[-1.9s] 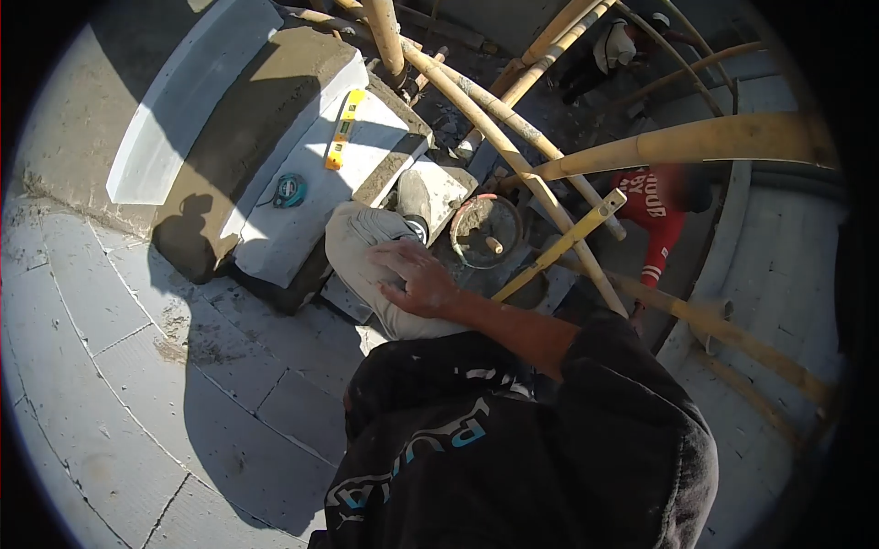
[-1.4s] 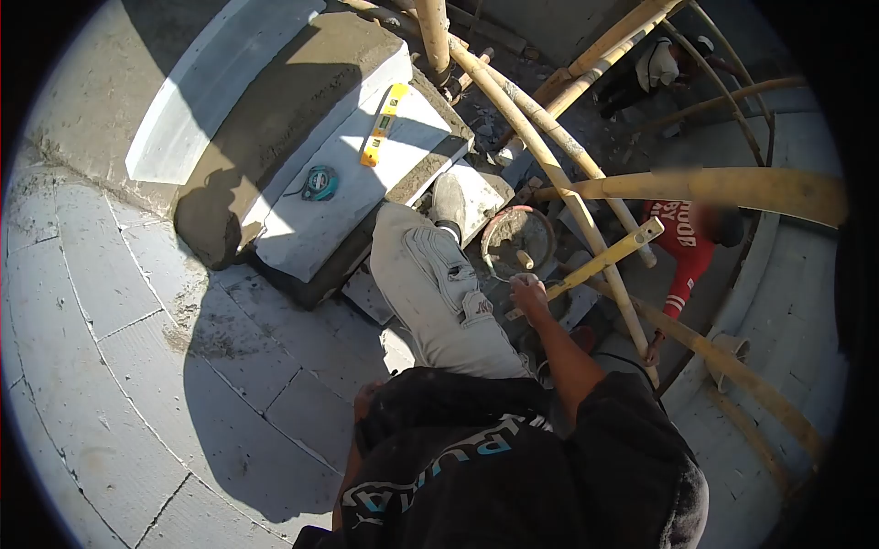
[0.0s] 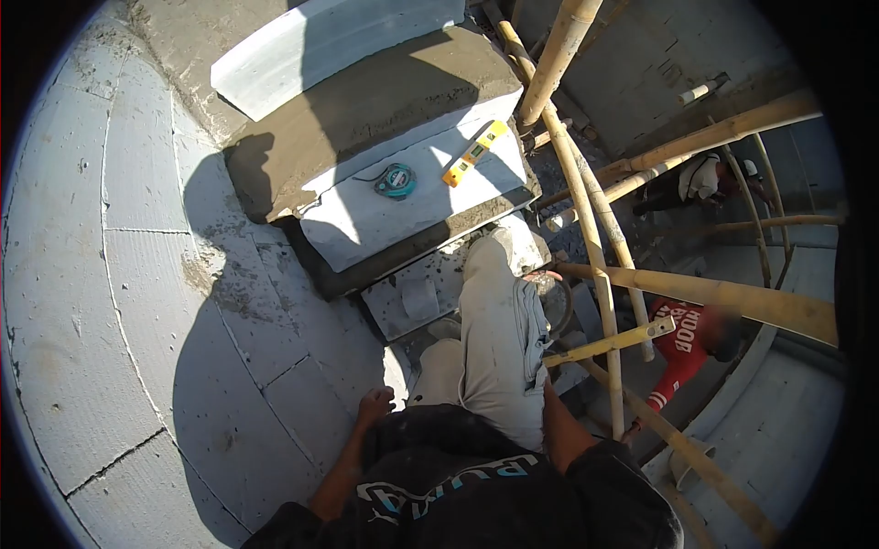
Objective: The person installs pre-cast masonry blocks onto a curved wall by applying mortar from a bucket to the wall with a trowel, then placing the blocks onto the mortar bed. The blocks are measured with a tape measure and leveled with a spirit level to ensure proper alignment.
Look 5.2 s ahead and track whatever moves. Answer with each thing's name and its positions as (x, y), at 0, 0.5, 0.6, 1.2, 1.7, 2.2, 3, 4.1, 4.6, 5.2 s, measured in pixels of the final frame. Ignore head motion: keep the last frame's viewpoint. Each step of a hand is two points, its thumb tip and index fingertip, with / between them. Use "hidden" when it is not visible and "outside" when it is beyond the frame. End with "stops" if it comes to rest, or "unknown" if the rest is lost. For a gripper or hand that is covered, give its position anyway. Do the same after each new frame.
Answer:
left hand: (390, 390)/(391, 391) (383, 405)/(378, 407) (384, 410)/(377, 407) (387, 412)/(380, 415) (397, 411)/(389, 408) (368, 414)/(372, 395) (497, 385)/(491, 362) (502, 388)/(494, 364) (500, 389)/(495, 366) (493, 385)/(492, 362)
right hand: (529, 360)/(520, 361) (515, 376)/(514, 379) (515, 379)/(514, 382) (520, 411)/(521, 412) (532, 397)/(531, 401) (552, 390)/(549, 394) (593, 404)/(590, 401) (591, 393)/(588, 391) stops

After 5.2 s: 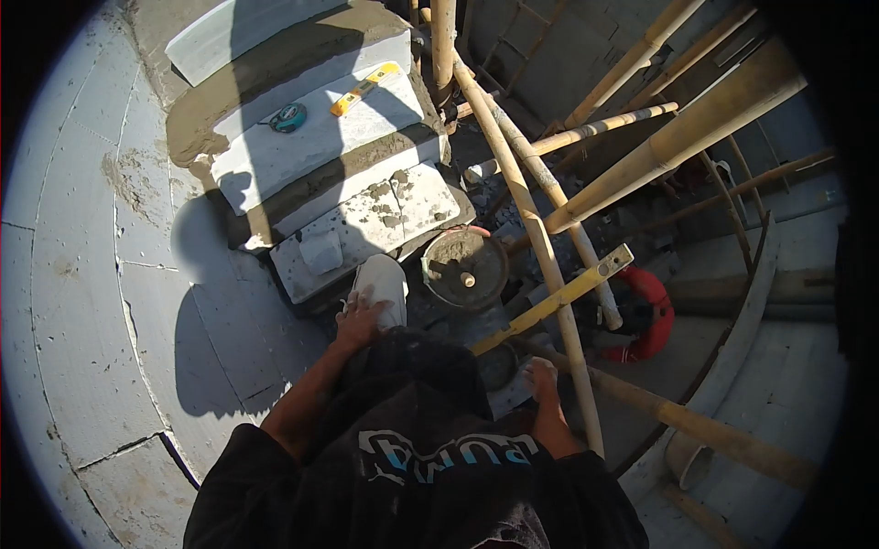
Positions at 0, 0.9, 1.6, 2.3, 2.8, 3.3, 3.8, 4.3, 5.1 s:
large pale grey masonry block: hidden hidden hidden (689, 373) (689, 373) (689, 373) (689, 373) (719, 278) (732, 290)
left hand: (389, 334)/(388, 304) (380, 329)/(387, 305) (370, 322)/(382, 304) (470, 224)/(458, 189) (670, 82)/(692, 71) (713, 122)/(684, 87) (706, 123)/(704, 99) (702, 129)/(721, 113) (628, 265)/(591, 275)
right hand: (535, 358)/(534, 358) (519, 370)/(517, 371) (496, 384)/(492, 385) (478, 402)/(474, 403) (479, 405)/(475, 405) (481, 408)/(478, 408) (666, 360)/(644, 351) (682, 338)/(668, 327) (672, 339)/(654, 340)

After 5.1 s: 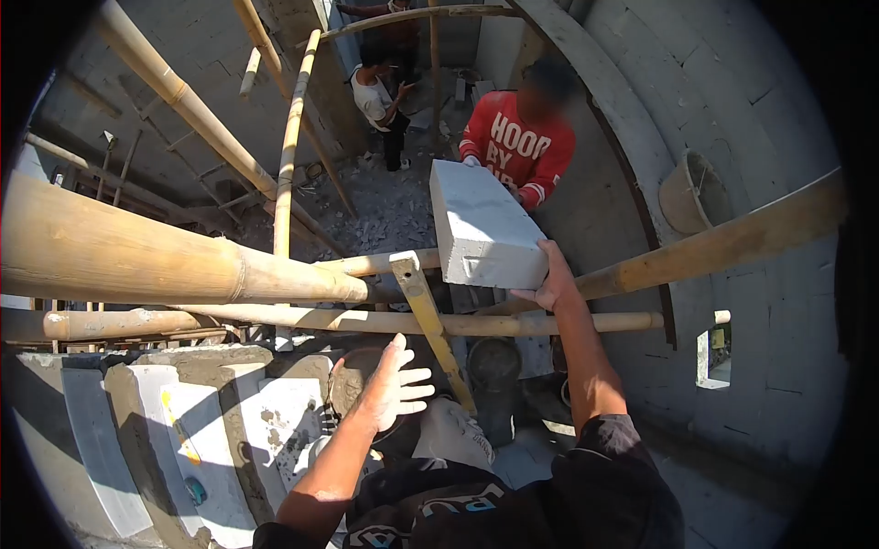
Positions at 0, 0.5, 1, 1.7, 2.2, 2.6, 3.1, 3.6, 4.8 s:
large pale grey masonry block: (485, 226) (506, 247) (499, 292) (456, 309) (370, 445) outside hidden hidden hidden
left hand: (390, 332)/(400, 343) (476, 255)/(492, 265) (500, 342)/(480, 318) (468, 387)/(436, 345) (444, 454)/(429, 386) outside/(302, 548) outside outside outside
right hand: (543, 238)/(533, 247) (565, 268)/(554, 272) (594, 362)/(566, 354) (525, 253)/(509, 267) (449, 327)/(438, 335) (369, 401)/(369, 400) (301, 507)/(312, 480) unknown

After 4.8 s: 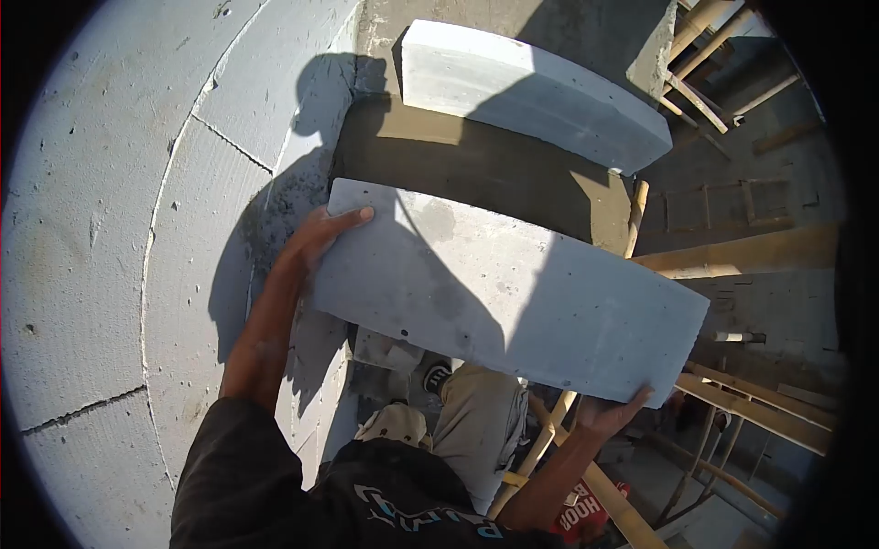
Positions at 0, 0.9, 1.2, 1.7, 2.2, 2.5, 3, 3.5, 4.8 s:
large pale grey masonry block: (505, 291) (503, 175) (519, 175) (521, 174) (518, 176) (524, 181) (519, 178) (504, 178) (527, 176)
left hand: (367, 211)/(368, 213) (411, 103)/(389, 116) (416, 102)/(390, 115) (416, 102)/(375, 113) (417, 101)/(375, 115) (408, 105)/(367, 126) (411, 106)/(379, 127) (421, 101)/(385, 115) (500, 167)/(497, 127)
right hand: (654, 391)/(647, 359) (632, 228)/(614, 226) (634, 215)/(617, 217) (630, 209)/(612, 221) (626, 207)/(610, 218) (648, 228)/(647, 241) (631, 202)/(628, 216) (631, 201)/(628, 214) (450, 272)/(472, 245)

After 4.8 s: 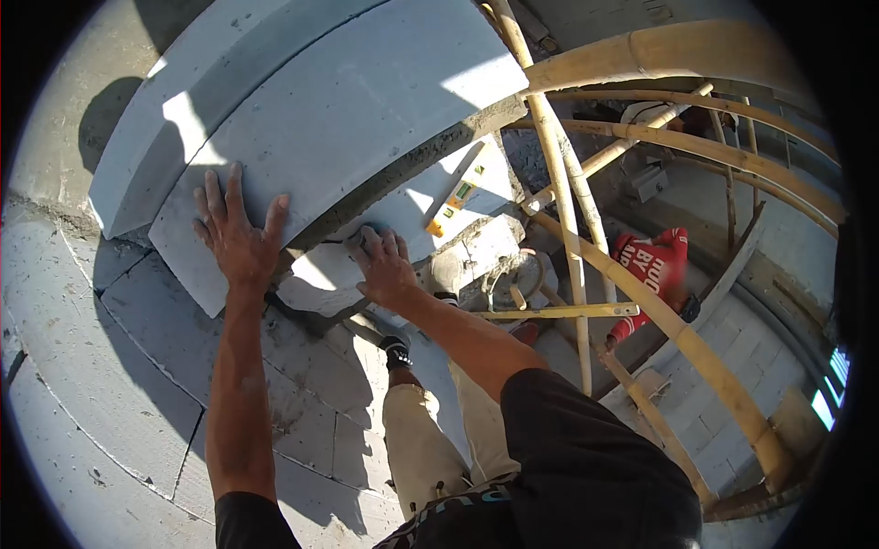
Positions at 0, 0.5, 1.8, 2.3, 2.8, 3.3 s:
large pale grey masonry block: (327, 135) (336, 119) stops
teal tape measure: (360, 244) (368, 268) (513, 312) (545, 259) (562, 173) (552, 162)
left hand: (286, 199)/(237, 169) (333, 282)/(301, 256) (432, 186)/(428, 185) (462, 126)/(422, 118) (475, 97)/(451, 58) (497, 50)/(494, 13)
right hand: (362, 282)/(354, 240) (368, 283)/(369, 260) (512, 329)/(510, 285) (545, 264)/(547, 236) (567, 166)/(566, 156) (559, 161)/(561, 152)

